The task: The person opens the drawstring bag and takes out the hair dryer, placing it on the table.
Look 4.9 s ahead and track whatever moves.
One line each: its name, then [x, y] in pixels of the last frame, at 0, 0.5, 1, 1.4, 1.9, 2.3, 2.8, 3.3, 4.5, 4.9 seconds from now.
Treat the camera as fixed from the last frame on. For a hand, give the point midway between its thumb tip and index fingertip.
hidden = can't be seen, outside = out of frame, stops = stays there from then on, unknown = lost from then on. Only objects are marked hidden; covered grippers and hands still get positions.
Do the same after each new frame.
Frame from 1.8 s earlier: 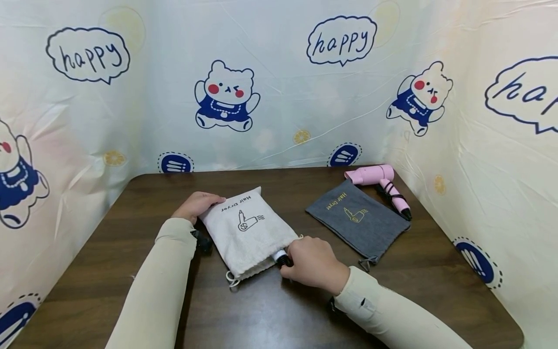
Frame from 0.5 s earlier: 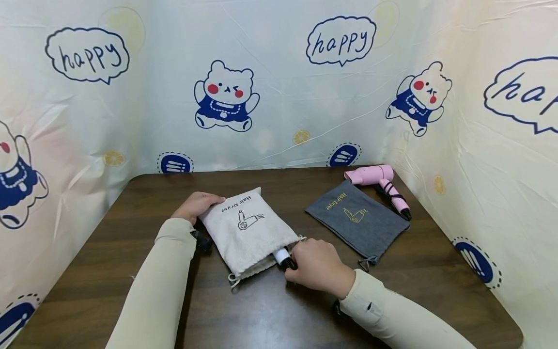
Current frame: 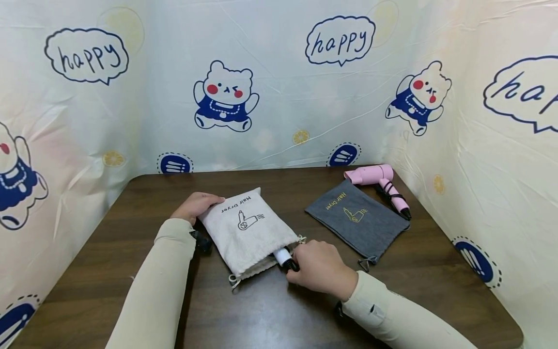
right hand: [290, 274] [292, 275] [295, 277] [297, 279] [299, 281] [303, 283] [306, 287] [309, 287] [284, 269] [287, 270]

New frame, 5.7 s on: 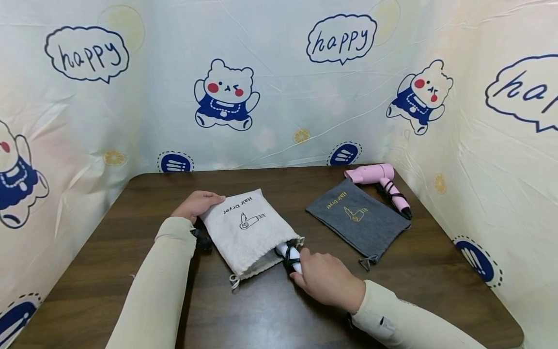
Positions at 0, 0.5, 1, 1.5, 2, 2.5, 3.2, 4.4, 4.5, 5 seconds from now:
white hair dryer: [288, 254] [288, 254] [288, 254] [287, 254] [283, 256] [280, 257] [278, 259] [282, 261] [283, 261] [289, 266]
right hand: [292, 273] [294, 275] [297, 279] [300, 281] [303, 285] [306, 288] [309, 292] [313, 301] [314, 302] [323, 310]

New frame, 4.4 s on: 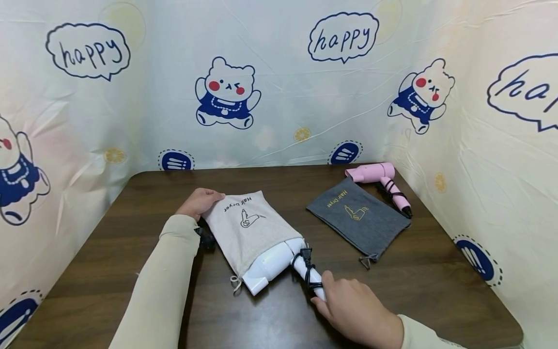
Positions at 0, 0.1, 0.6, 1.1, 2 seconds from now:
white hair dryer: [282, 260] [284, 260] [289, 264] [294, 236] [291, 195]
left hand: [215, 197] [215, 197] [216, 197] [217, 199] [222, 206]
right hand: [313, 299] [315, 301] [324, 308] [323, 278] [302, 226]

